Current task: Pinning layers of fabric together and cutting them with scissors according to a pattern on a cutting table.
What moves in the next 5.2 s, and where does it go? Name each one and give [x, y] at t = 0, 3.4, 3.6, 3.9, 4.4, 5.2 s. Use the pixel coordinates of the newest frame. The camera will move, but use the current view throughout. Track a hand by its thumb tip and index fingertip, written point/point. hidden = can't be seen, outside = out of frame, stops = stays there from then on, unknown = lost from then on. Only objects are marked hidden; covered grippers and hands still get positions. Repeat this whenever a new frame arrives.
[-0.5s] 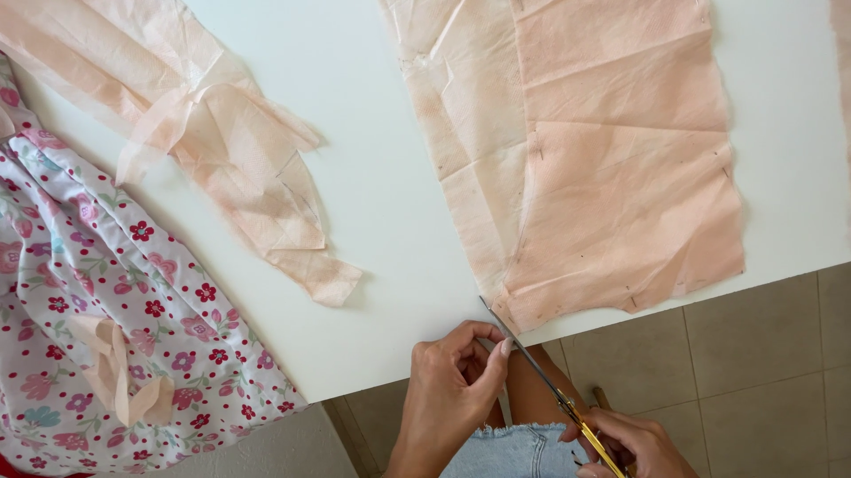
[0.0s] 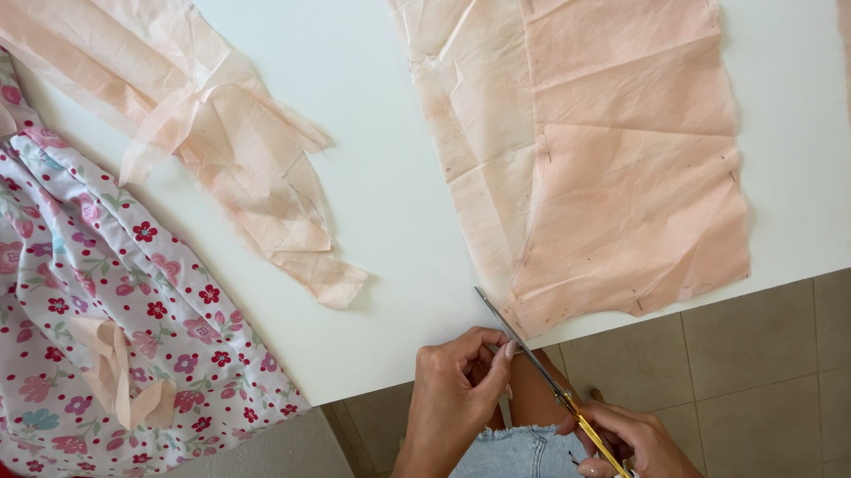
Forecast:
gold-handled scissors: [562, 397] hidden [650, 193] outside outside [645, 264]
pinned layers of peach fabric: [592, 153] outside outside outside outside outside
left hand: [515, 345]/[518, 357] outside outside outside outside [539, 162]/[536, 132]

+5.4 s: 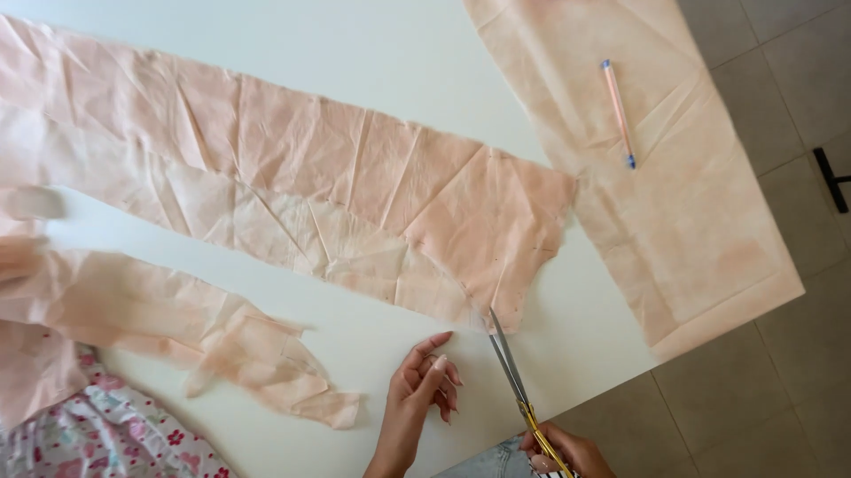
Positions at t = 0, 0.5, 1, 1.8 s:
gold-handled scissors: [525, 408] [527, 387] [526, 389] [531, 373]
pinned layers of peach fabric: [273, 179] [320, 192] [325, 195] [327, 199]
left hand: [441, 358]/[450, 336] [467, 322]/[458, 351] [474, 327]/[462, 356] [475, 330]/[459, 360]
right hand: [532, 453]/[526, 455] [542, 436]/[527, 434] [540, 443]/[529, 439] [549, 426]/[540, 425]

